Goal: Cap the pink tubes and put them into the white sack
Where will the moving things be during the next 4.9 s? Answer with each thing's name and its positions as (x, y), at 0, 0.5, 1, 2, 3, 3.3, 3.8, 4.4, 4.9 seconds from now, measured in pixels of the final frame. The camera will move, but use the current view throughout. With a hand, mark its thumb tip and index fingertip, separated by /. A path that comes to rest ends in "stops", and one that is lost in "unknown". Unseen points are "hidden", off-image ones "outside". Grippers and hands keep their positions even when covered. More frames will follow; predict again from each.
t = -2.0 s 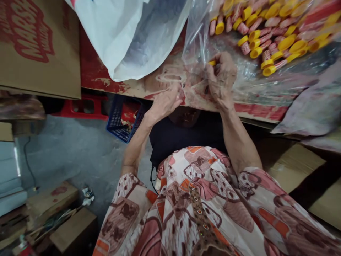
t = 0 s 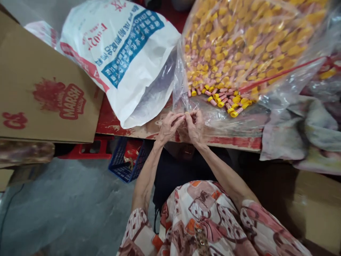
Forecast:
pink tube with yellow cap: (186, 113) (191, 119) hidden hidden hidden hidden hidden hidden hidden
pink tube with yellow cap: hidden (209, 100) (195, 114) hidden hidden hidden hidden hidden hidden
pink tube with yellow cap: hidden hidden hidden (208, 105) (173, 122) (171, 121) (165, 115) (159, 109) (163, 117)
pink tube with yellow cap: hidden hidden hidden hidden (188, 103) (179, 108) (179, 108) (180, 108) (177, 111)
left hand: (184, 119)/(185, 116) (190, 119)/(187, 121) (193, 110)/(191, 113) (188, 124)/(192, 122) (173, 113)/(170, 115) (171, 116)/(169, 117) (164, 116)/(167, 116) (157, 100)/(157, 100) (172, 120)/(176, 115)
right hand: (187, 111)/(188, 117) (210, 104)/(207, 97) (199, 112)/(197, 114) (207, 108)/(205, 103) (187, 107)/(186, 106) (177, 110)/(177, 111) (177, 112)/(177, 112) (179, 108)/(180, 111) (175, 108)/(177, 114)

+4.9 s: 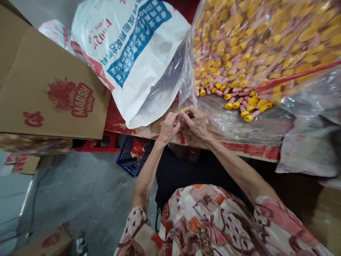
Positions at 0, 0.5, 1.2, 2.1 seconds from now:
pink tube with yellow cap: (168, 117) (173, 127) hidden hidden
pink tube with yellow cap: (182, 112) (179, 113) (183, 121) hidden
pink tube with yellow cap: hidden hidden (203, 94) (194, 109)
left hand: (177, 121)/(181, 116) (171, 115)/(172, 114) (183, 121)/(182, 122) (187, 124)/(187, 123)
right hand: (180, 110)/(182, 115) (179, 111)/(182, 116) (200, 92)/(198, 91) (193, 109)/(190, 109)

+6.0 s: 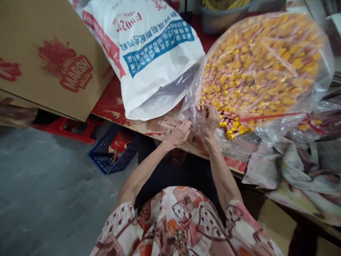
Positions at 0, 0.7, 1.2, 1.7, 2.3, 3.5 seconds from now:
pink tube with yellow cap: hidden hidden hidden (198, 116) (186, 131) (183, 128)

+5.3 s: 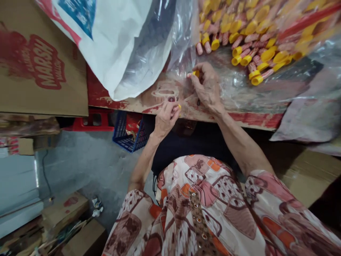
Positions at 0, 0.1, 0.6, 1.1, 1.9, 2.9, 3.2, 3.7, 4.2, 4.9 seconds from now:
pink tube with yellow cap: (177, 107) (177, 106) (191, 126) hidden hidden hidden hidden hidden hidden hidden
pink tube with yellow cap: hidden hidden hidden hidden hidden (197, 65) (195, 68) (198, 61) (192, 72) (174, 80)
left hand: (180, 109)/(178, 107) (179, 108)/(178, 106) (176, 116)/(177, 111) (150, 79)/(145, 75) (195, 87)/(188, 91) (177, 98)/(181, 96) (157, 86)/(162, 79) (140, 69)/(143, 62) (142, 66)/(143, 58) (172, 85)/(171, 85)

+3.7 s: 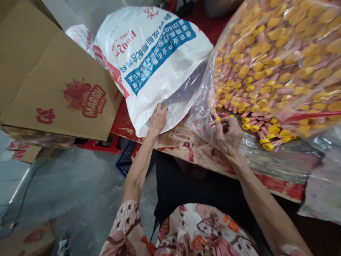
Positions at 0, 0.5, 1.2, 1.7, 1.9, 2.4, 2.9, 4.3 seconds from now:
pink tube with yellow cap: (215, 122) (209, 128) (194, 133) (198, 139) (200, 142) hidden hidden hidden
pink tube with yellow cap: hidden hidden (182, 147) (188, 150) (191, 152) (191, 155) (191, 159) hidden
left hand: (164, 114)/(167, 109) (166, 112)/(168, 106) (192, 136)/(190, 133) (199, 139)/(199, 138) (199, 139)/(198, 138) (198, 145)/(199, 145) (181, 142)/(182, 137) (202, 131)/(197, 130)
right hand: (215, 122)/(214, 126) (210, 128)/(211, 132) (196, 129)/(197, 135) (218, 115)/(214, 111) (211, 116)/(207, 111) (202, 132)/(202, 130) (206, 131)/(206, 133) (208, 129)/(204, 135)

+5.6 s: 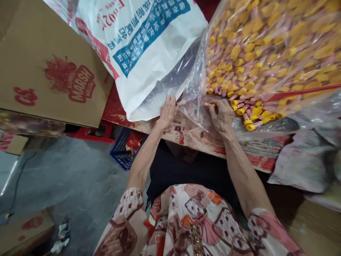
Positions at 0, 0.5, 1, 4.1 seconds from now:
left hand: (177, 105)/(176, 102) (175, 110)/(178, 106) (185, 122)/(184, 122) (194, 115)/(184, 109)
right hand: (208, 102)/(208, 104) (208, 102)/(207, 104) (206, 101)/(204, 105) (193, 107)/(194, 112)

